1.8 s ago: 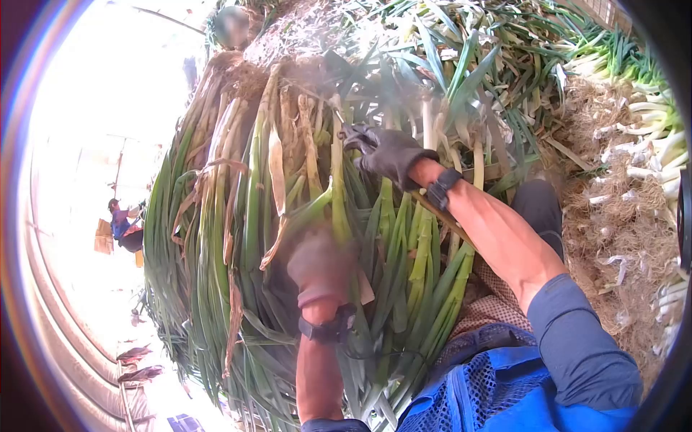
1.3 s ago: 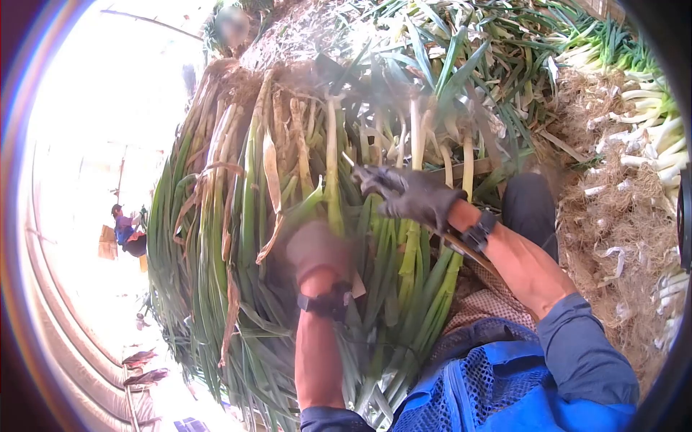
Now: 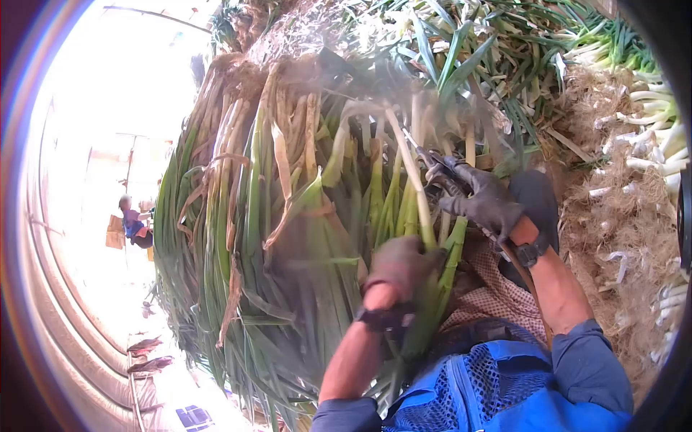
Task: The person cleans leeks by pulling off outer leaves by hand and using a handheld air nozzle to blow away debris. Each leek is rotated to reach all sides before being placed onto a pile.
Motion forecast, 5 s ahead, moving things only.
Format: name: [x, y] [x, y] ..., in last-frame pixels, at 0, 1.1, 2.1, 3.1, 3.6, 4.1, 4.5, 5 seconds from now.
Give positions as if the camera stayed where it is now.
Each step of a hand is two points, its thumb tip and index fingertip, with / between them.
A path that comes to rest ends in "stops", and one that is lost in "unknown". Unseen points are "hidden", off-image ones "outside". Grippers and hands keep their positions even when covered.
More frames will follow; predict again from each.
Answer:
air nozzle with hose: [438, 170] [330, 151] [338, 142] [394, 177] [438, 199] [411, 210] [360, 213] [311, 194]
leek: [426, 227] [411, 228] [411, 228] [411, 228] [411, 228] hidden hidden hidden
leek: [330, 178] [312, 195] [319, 189] [358, 224] [369, 196] [357, 218] stops
leek: [257, 178] [257, 178] [257, 178] [257, 178] [257, 178] [257, 178] [275, 214] [275, 199]
left hand: [441, 253]/[421, 254] [337, 224]/[309, 212] [335, 212]/[313, 212] [375, 243]/[356, 246] [381, 211]/[366, 205] [257, 175]/[238, 170] [290, 262]/[268, 240] [294, 220]/[278, 227]
right hand: [438, 208]/[435, 165] [334, 176]/[335, 141] [339, 164]/[343, 139] [393, 203]/[391, 173] [440, 240]/[445, 194] [427, 252]/[420, 203] [388, 270]/[367, 211] [320, 235]/[320, 190]

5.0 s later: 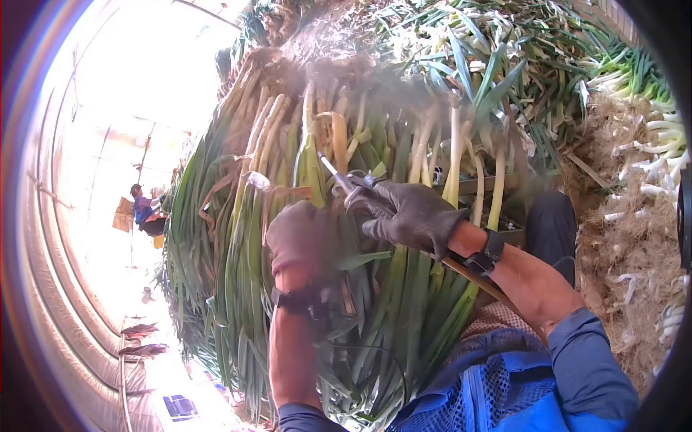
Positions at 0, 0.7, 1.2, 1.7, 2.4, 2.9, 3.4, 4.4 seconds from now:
air nozzle with hose: [359, 192] [334, 126] [332, 127] [392, 209] [358, 130] [428, 208] [414, 163] [441, 222]
leek: [316, 194] [317, 185] [324, 201] [341, 203] [346, 203] [380, 211] [421, 222] [433, 199]
left hand: [335, 217]/[316, 223] [332, 213]/[309, 204] [338, 231]/[320, 222] [366, 232]/[337, 216] [367, 234]/[339, 209] [397, 245]/[367, 217] [427, 268]/[411, 241] [371, 213]/[364, 208]
right hand: [367, 233]/[366, 190] [337, 147]/[337, 129] [332, 151]/[337, 130] [403, 248]/[392, 209] [359, 159]/[360, 137] [442, 243]/[433, 197] [417, 194]/[418, 153] [453, 260]/[444, 220]

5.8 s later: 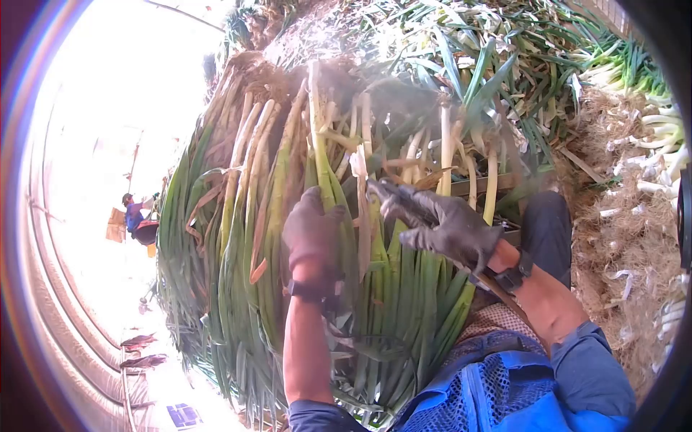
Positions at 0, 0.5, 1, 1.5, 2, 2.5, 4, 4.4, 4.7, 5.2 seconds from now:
air nozzle with hose: [396, 200] [346, 135] [370, 190] [353, 135] [394, 201] [445, 180] [341, 168] [370, 216] [356, 187] [346, 141]
leek: [325, 184] [317, 168] [322, 184] [344, 213] [370, 232] [420, 234] [367, 235] stops
thick leek: hidden hidden hidden hidden hidden [297, 192] [296, 184] [304, 193] [312, 202] [319, 216]
left hand: [338, 208]/[316, 192] [344, 186]/[317, 187] [350, 209]/[321, 211] [367, 240]/[343, 241] [392, 249]/[366, 249] [429, 266]/[401, 255] [302, 209]/[282, 196] [316, 214]/[291, 203] [324, 223]/[304, 214] [332, 235]/[316, 230]
right hand: [403, 240]/[401, 196] [343, 151]/[343, 133] [377, 222]/[377, 177] [354, 151]/[353, 133] [399, 233]/[392, 194] [452, 220]/[453, 178] [345, 196]/[340, 170] [375, 261]/[375, 213] [359, 219]/[360, 191] [342, 160]/[348, 143]

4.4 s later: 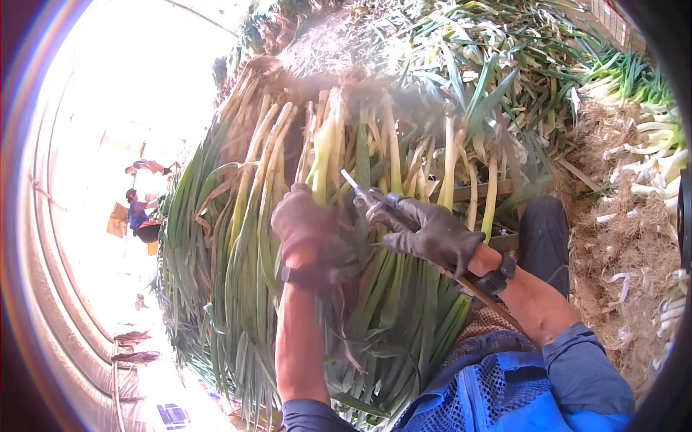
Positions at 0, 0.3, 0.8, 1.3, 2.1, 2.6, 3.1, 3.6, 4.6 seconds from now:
air nozzle with hose: [381, 206] [368, 179] [359, 140] [381, 206] [394, 150] [378, 161] [392, 108] [395, 159] [459, 217]
thick leek: [318, 186] [326, 194] [331, 207] [331, 222] [360, 240] [341, 233] [341, 269] [341, 280] [454, 215]
left hand: [328, 207]/[304, 195] [335, 215]/[316, 207] [342, 226]/[327, 222] [342, 232]/[327, 232] [364, 252]/[363, 248] [345, 251]/[352, 249] [349, 312]/[352, 299] [351, 312]/[347, 296] [374, 206]/[364, 195]
right hand: [384, 246]/[384, 206] [370, 208]/[371, 185] [356, 157]/[361, 143] [390, 237]/[377, 208] [395, 174]/[389, 153] [388, 188]/[382, 158] [389, 118]/[395, 114] [402, 183]/[393, 159] [471, 256]/[461, 216]

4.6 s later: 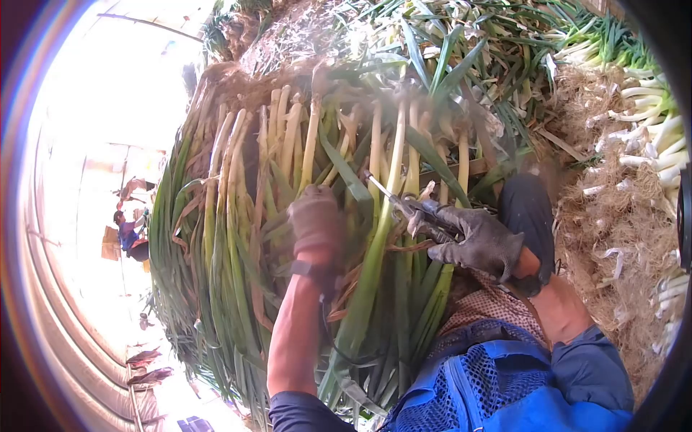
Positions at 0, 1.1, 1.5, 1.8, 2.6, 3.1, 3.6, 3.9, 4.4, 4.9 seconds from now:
air nozzle with hose: [416, 214] [360, 202] [360, 164] [356, 143] [399, 207] [348, 222] [332, 166] [327, 131] [355, 178] [364, 203]
thin curved leek: [328, 181] [311, 199] [313, 198] [316, 197] [386, 270] [422, 308] stops
leek: [305, 178] [305, 178] [305, 178] [305, 178] [305, 178] [300, 206] [302, 204] [302, 198] [319, 209] [317, 224]
left hand: [334, 205]/[323, 195] [308, 214]/[299, 206] [321, 214]/[302, 202] [319, 213]/[303, 200] [391, 293]/[381, 284] [301, 220]/[291, 213] [312, 220]/[299, 216] [325, 220]/[300, 217] [333, 224]/[312, 228] [325, 235]/[317, 242]
right hand: [432, 256]/[420, 211] [367, 237]/[356, 213] [361, 185]/[361, 167] [355, 163]/[359, 149] [412, 242]/[397, 196] [364, 255]/[353, 216] [337, 190]/[334, 166] [330, 155]/[336, 131] [367, 206]/[370, 170] [369, 228]/[365, 186]

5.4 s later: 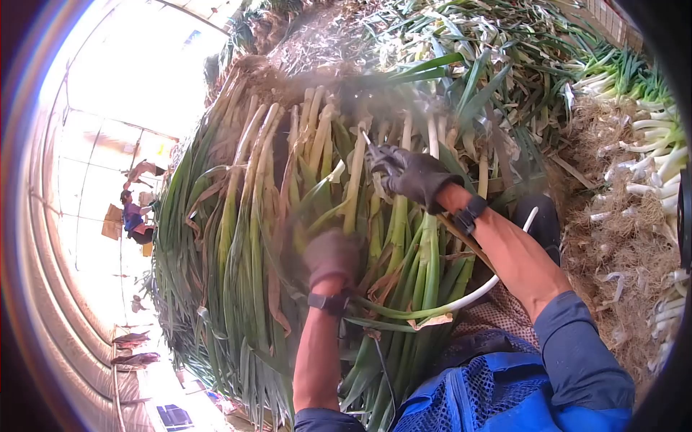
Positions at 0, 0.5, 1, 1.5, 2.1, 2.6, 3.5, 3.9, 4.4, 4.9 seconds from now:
air nozzle with hose: [382, 159] [407, 226] [414, 196] [386, 226] [339, 218] [326, 191] [345, 220] [340, 204] [414, 177] [338, 264]
leek: [349, 221] [356, 234] [352, 265] stops
leek: hidden [295, 194] [295, 194] [298, 198] [300, 219] [299, 220] [304, 232] [314, 237] [351, 245] [351, 245]
left hand: [358, 234]/[341, 242] [360, 241]/[343, 249] [337, 227]/[332, 225] [304, 214]/[292, 209] [313, 231]/[297, 229] [313, 233]/[299, 235] [316, 247]/[302, 248] [325, 256]/[313, 257] [320, 251]/[313, 244] [272, 237]/[265, 240]
right hand: [381, 177]/[385, 150] [415, 254]/[407, 213] [423, 233]/[415, 190] [399, 267]/[387, 219] [347, 251]/[344, 214] [335, 219]/[328, 182] [357, 251]/[351, 208] [356, 237]/[351, 196] [414, 205]/[417, 170] [364, 293]/[345, 254]

